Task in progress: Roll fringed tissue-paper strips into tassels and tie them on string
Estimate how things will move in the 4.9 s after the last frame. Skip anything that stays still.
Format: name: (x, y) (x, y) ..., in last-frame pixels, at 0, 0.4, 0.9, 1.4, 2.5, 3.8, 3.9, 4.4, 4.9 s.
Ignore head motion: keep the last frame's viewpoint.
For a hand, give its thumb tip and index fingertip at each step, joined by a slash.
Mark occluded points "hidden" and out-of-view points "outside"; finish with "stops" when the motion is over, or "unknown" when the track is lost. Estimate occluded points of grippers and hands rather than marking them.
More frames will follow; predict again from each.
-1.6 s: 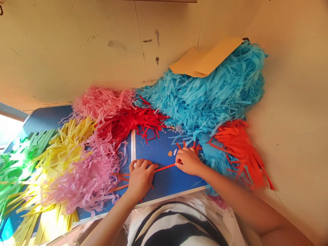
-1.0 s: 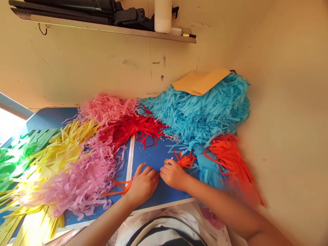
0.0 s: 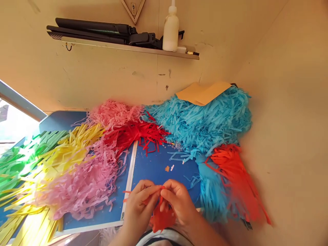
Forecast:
orange tissue-paper tassel: (162, 213) (158, 221) (155, 204) (156, 208) (144, 215) (155, 209) (155, 209) (153, 201) (145, 197)
left hand: (158, 191)/(164, 190) (161, 193)/(167, 192) (153, 185)/(156, 186) (160, 186)/(163, 189) (149, 180)/(151, 188) (161, 190)/(163, 193) (161, 191)/(164, 193) (158, 190)/(161, 194) (161, 193)/(163, 196)
right hand: (161, 190)/(162, 195) (163, 188)/(166, 188) (163, 178)/(168, 181) (163, 181)/(168, 184) (166, 155)/(164, 156) (166, 188)/(167, 187) (165, 189)/(167, 188) (166, 190)/(164, 186) (167, 191)/(165, 195)

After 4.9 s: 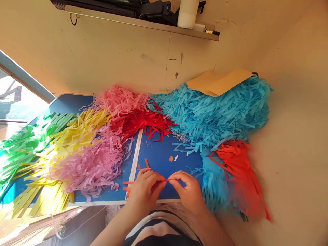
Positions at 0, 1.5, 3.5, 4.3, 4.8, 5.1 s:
orange tissue-paper tassel: (149, 182) (152, 207) hidden (163, 201) (163, 201) (163, 205)
white string: hidden hidden (178, 172) (169, 179) (163, 182) (162, 184)
left hand: (165, 180)/(166, 183) (166, 192)/(165, 196) unknown
right hand: (171, 179)/(169, 182) (195, 212)/(189, 212) (181, 174)/(174, 176) (171, 176)/(168, 177) (169, 180)/(164, 181) (170, 180)/(169, 187)

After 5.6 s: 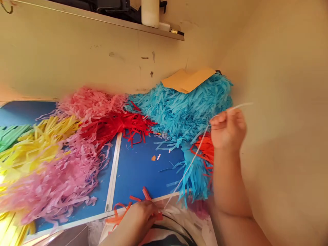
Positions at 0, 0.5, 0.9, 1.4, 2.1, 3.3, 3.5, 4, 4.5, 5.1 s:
orange tissue-paper tassel: (134, 207) (134, 210) (133, 212) (133, 215) stops
blue fringed tissue-paper tassel: hidden (194, 169) (195, 162) (192, 152) (156, 153) (106, 156) (94, 163) (138, 163) (134, 164) (134, 172)
white string: (194, 159) (177, 173) (177, 173) (177, 173) (177, 173) (177, 173) (177, 173) (177, 173) (177, 173) hidden
left hand: (155, 213)/(158, 219) (167, 206)/(170, 208) (174, 193)/(177, 195) (166, 141)/(170, 134) (152, 140)/(154, 135) (82, 176)/(87, 169) (69, 183)/(74, 177) (129, 177)/(137, 175) (131, 176)/(137, 177) (133, 182)/(137, 185)
right hand: (226, 110)/(222, 115) (189, 152)/(185, 151) (204, 142)/(200, 142) (196, 128)/(190, 129) (152, 135)/(148, 137) (128, 142)/(118, 131) (131, 140)/(117, 132) (189, 139)/(190, 134) (140, 178)/(131, 171) (145, 188)/(139, 182)

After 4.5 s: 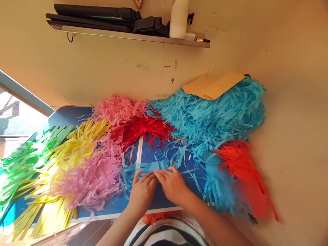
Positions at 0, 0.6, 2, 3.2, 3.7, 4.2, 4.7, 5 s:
blue fringed tissue-paper tassel: (156, 168) (155, 175) (163, 173) (162, 171) (161, 172) (161, 171) stops
left hand: (154, 179)/(159, 181) (155, 186)/(158, 189) (155, 173)/(158, 170) (154, 174)/(154, 175) (155, 169)/(151, 174) (155, 173)/(158, 173) (155, 169)/(156, 172) (151, 172)/(153, 174)
right hand: (162, 183)/(153, 175) (166, 193)/(160, 187) (168, 169)/(171, 165) (170, 172)/(170, 174) (168, 168)/(171, 171) (167, 171)/(167, 171) (162, 173)/(163, 168) (170, 168)/(170, 170)

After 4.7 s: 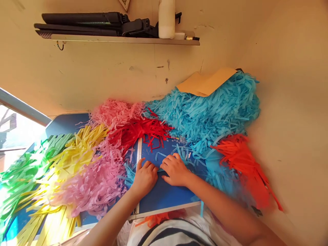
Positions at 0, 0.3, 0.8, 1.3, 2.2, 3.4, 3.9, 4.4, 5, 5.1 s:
blue fringed tissue-paper tassel: (160, 169) (162, 169) (161, 171) (161, 172) (162, 168) (162, 170) (165, 168) (162, 169) (180, 207) (177, 207)
left hand: (156, 170)/(157, 172) (152, 173)/(154, 175) (151, 172)/(151, 178) (152, 173)/(150, 178) (159, 168)/(159, 171) (154, 171)/(152, 172) (156, 172)/(163, 170) (161, 170)/(161, 171) (157, 183)/(163, 185) (159, 186)/(164, 187)
right hand: (163, 173)/(164, 168) (171, 167)/(171, 169) (170, 166)/(172, 167) (170, 165)/(173, 167) (166, 166)/(166, 167) (170, 166)/(172, 167) (169, 165)/(168, 164) (163, 166)/(165, 168) (161, 192)/(165, 188) (163, 194)/(169, 191)

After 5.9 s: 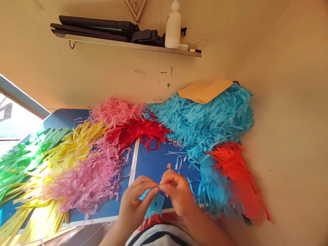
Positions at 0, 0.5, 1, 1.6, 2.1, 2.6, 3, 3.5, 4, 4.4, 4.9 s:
blue fringed tissue-paper tassel: (153, 202) (145, 205) (149, 207) (151, 199) (152, 194) (151, 194) (151, 194) (152, 194) (151, 212) (147, 202) (148, 201)
white string: (180, 165) (180, 165) (180, 165) (180, 165) (180, 165) (180, 165) (180, 165) (180, 165) (184, 184) (184, 183) (171, 177)
left hand: (158, 188)/(160, 189) (147, 174)/(147, 179) (158, 182)/(160, 186) (161, 192)/(161, 184) (161, 192)/(162, 189) (159, 188)/(162, 189) (160, 188)/(163, 189) (157, 187)/(160, 188) (157, 184)/(156, 184) (152, 178)/(150, 177) (150, 178)/(147, 176)
right hand: (158, 187)/(160, 188) (184, 149)/(181, 151) (162, 184)/(161, 183) (165, 190)/(162, 179) (165, 190)/(164, 187) (167, 185)/(164, 183) (167, 186)/(164, 185) (164, 186)/(158, 186) (171, 154)/(169, 155) (170, 158)/(167, 158) (162, 168)/(161, 170)

